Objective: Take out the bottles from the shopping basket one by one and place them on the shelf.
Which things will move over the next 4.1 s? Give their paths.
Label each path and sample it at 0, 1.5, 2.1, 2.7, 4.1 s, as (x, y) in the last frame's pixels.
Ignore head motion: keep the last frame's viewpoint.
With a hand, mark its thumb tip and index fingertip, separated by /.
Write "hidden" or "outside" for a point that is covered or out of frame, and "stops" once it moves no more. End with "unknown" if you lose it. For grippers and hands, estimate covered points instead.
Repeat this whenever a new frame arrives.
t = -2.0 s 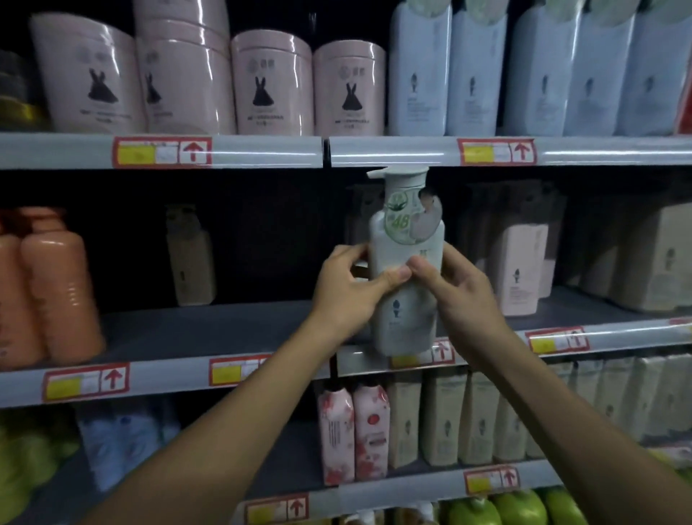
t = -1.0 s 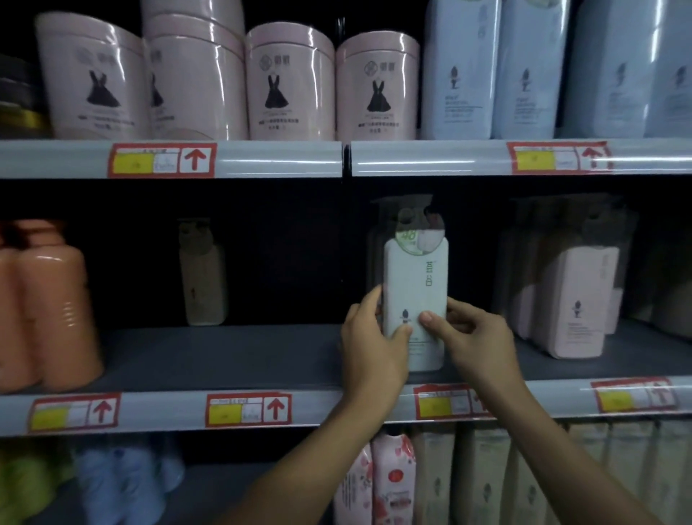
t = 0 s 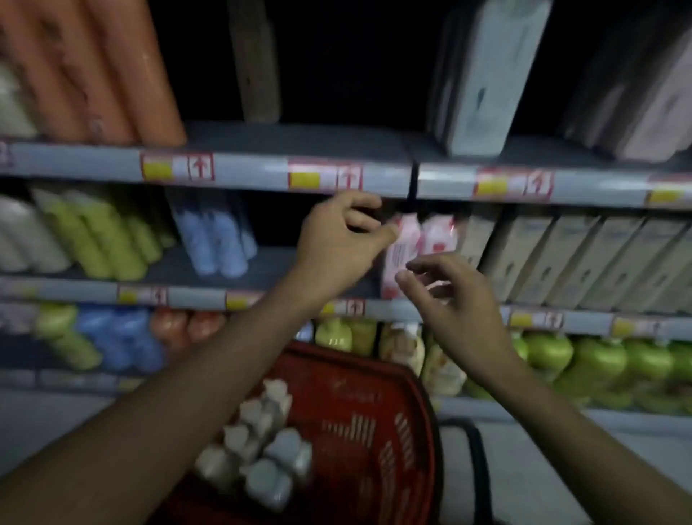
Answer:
pale green pump bottle: (290, 452) (314, 412) (484, 306) outside (578, 69)
left hand: (394, 228)/(381, 206) (330, 425)/(330, 370) (458, 327)/(448, 285) (680, 114)/(654, 74) (565, 100)/(547, 68)
right hand: (403, 273)/(407, 270) (334, 386)/(336, 367) (481, 330)/(481, 307) outside (576, 117)/(621, 90)

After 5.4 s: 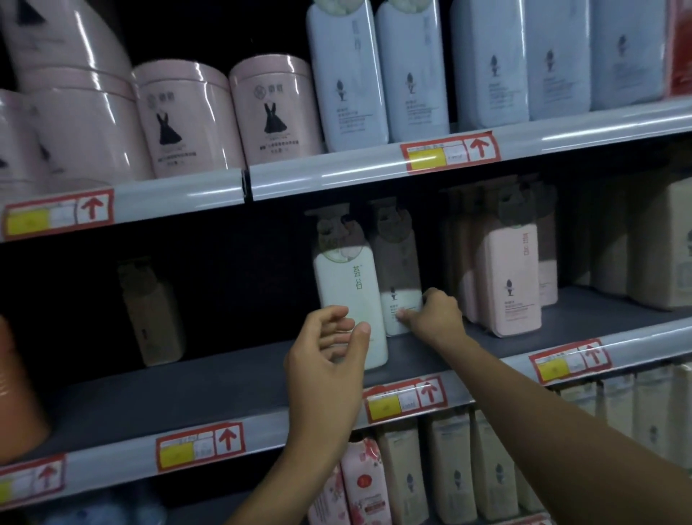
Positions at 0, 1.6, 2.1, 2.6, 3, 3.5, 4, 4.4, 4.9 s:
pale green pump bottle: (397, 276) hidden hidden (391, 256) stops
pale green pump bottle: outside outside outside outside outside outside (436, 459) (430, 297) (424, 282)
right hand: (399, 315)/(420, 306) outside outside outside outside outside (454, 510)/(460, 426) (438, 338)/(452, 292) (430, 317)/(438, 280)

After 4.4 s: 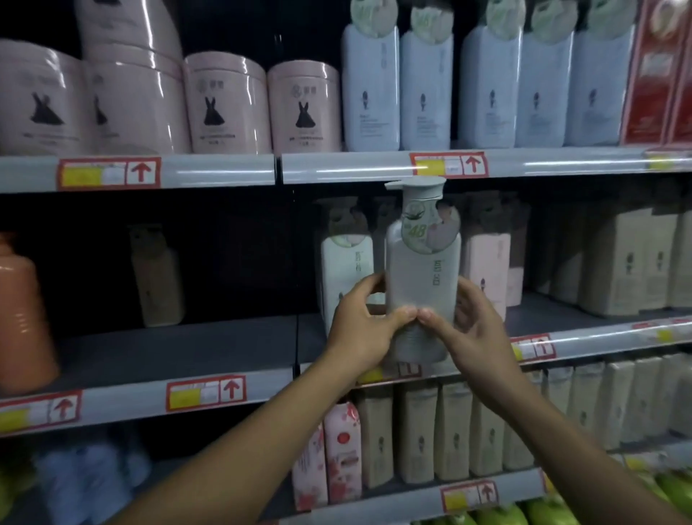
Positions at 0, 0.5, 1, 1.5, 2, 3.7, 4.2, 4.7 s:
pale green pump bottle: (422, 279) (415, 272) (407, 274) (402, 274) stops
left hand: (416, 307)/(394, 272) (407, 294)/(392, 266) (399, 303)/(383, 277) (384, 326)/(386, 302) (288, 328)/(278, 307) unknown
right hand: (423, 315)/(438, 279) (416, 301)/(425, 271) (409, 300)/(417, 280) (404, 304)/(423, 288) (310, 343)/(329, 307) outside unknown

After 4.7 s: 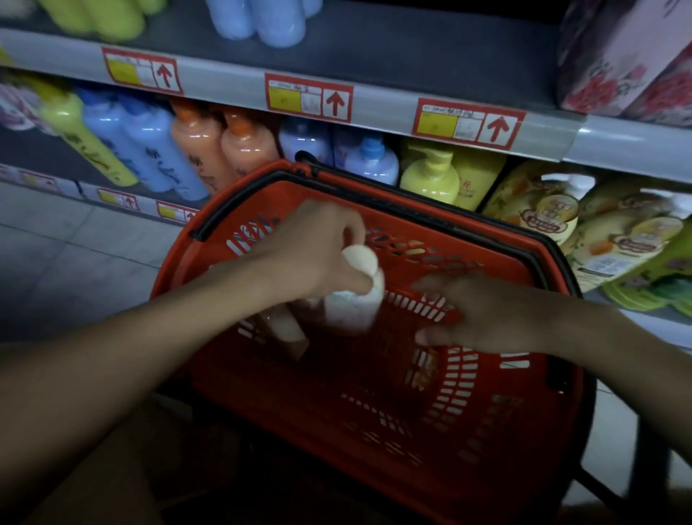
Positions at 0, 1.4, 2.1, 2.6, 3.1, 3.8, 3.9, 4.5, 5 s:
cream pump bottle: (353, 292) hidden hidden outside outside outside stops

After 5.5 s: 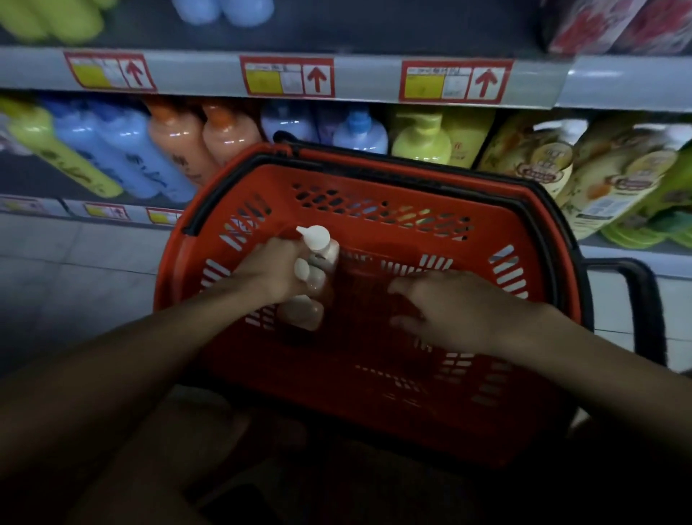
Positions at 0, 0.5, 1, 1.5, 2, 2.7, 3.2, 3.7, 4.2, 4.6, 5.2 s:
cream pump bottle: (310, 278) (388, 272) (450, 202) (450, 208) (504, 151) hidden hidden hidden hidden hidden hidden
left hand: (315, 286)/(311, 269) (403, 263)/(389, 236) (444, 241)/(427, 178) (424, 207)/(444, 204) (484, 196)/(485, 139) unknown
right hand: (387, 316)/(382, 284) (391, 306)/(400, 254) (464, 159)/(446, 162) (444, 169)/(429, 164) (483, 98)/(491, 65) unknown

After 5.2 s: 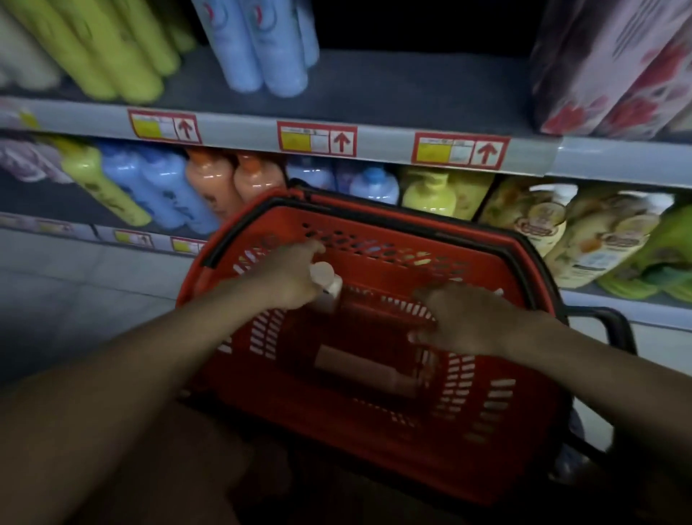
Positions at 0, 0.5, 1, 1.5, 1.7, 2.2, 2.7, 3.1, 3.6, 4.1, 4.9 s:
cream pump bottle: (325, 289) (340, 283) (374, 273) hidden hidden hidden hidden hidden hidden hidden hidden
left hand: (322, 279)/(319, 251) (343, 300)/(331, 280) (373, 247)/(352, 226) unknown
right hand: (404, 337)/(406, 303) (390, 340)/(388, 328) (362, 300)/(364, 249) unknown

